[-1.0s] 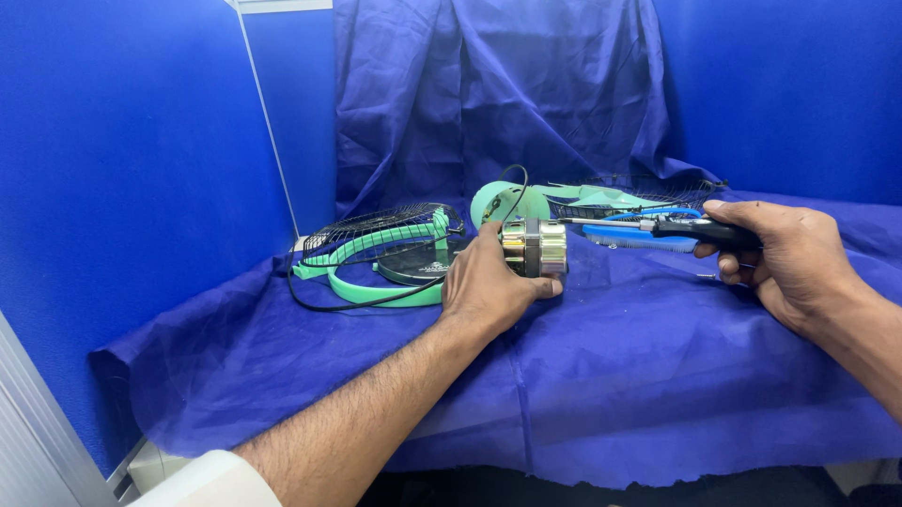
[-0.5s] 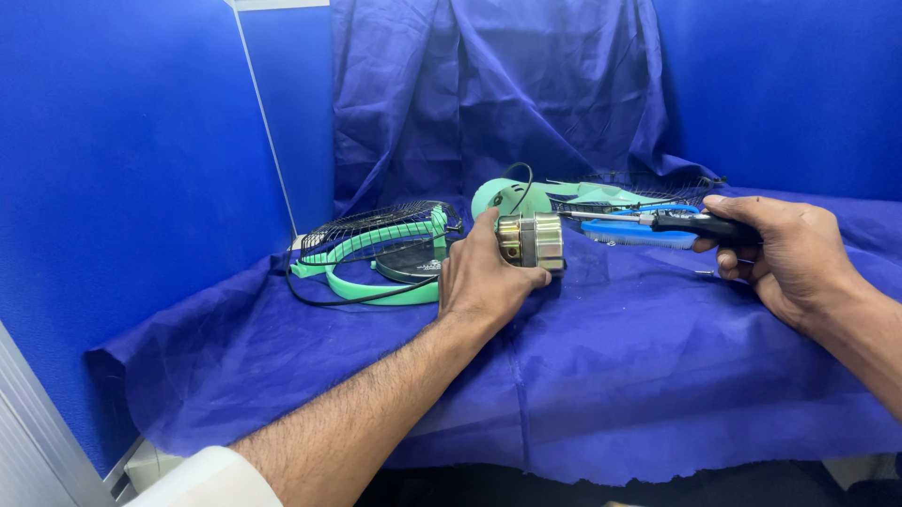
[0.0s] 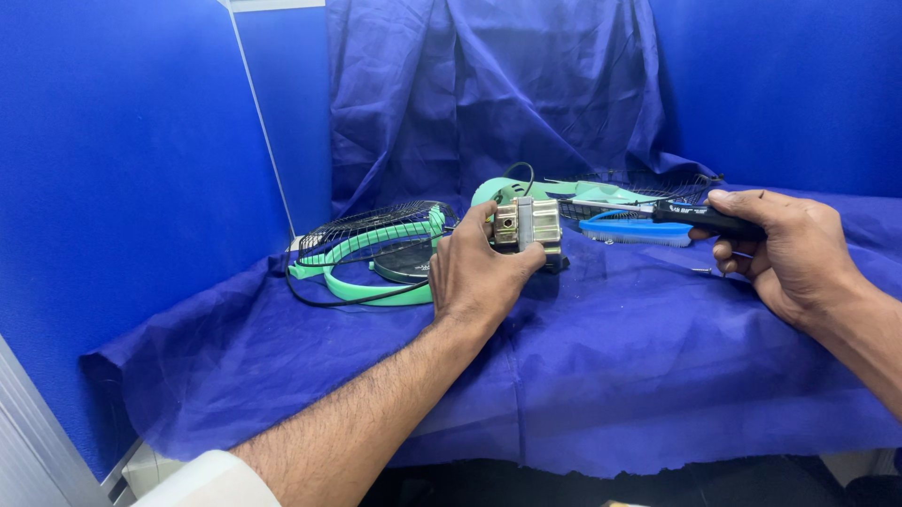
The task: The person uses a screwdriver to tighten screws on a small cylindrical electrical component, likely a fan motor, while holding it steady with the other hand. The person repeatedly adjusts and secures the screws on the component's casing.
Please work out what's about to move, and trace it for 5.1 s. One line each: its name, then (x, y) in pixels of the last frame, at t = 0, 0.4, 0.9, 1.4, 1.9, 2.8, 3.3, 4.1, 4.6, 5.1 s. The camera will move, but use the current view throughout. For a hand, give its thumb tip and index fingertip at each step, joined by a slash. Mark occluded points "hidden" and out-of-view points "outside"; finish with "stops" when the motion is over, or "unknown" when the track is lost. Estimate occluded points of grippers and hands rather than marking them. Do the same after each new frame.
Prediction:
cylindrical metal fan motor: (527, 227) (525, 220) (517, 221) (521, 222) (532, 247) (534, 238) stops
black-handled screwdriver: (674, 213) (674, 211) (684, 204) (674, 217) (672, 217) (673, 219) (674, 220) (699, 195) (682, 204) (684, 201)
left hand: (535, 255)/(497, 208) (528, 226)/(485, 195) (492, 215)/(459, 208) (495, 217)/(464, 212) (520, 256)/(474, 226) (546, 274)/(498, 201) (552, 271)/(513, 208) (545, 265)/(507, 203) (549, 261)/(499, 202) (551, 249)/(502, 194)
right hand: (724, 196)/(712, 206) (726, 201)/(716, 202) (734, 195)/(724, 197) (721, 206)/(715, 214) (720, 213)/(712, 214) (722, 212)/(709, 213) (722, 209)/(711, 214) (736, 197)/(725, 187) (726, 201)/(712, 191) (731, 200)/(718, 192)

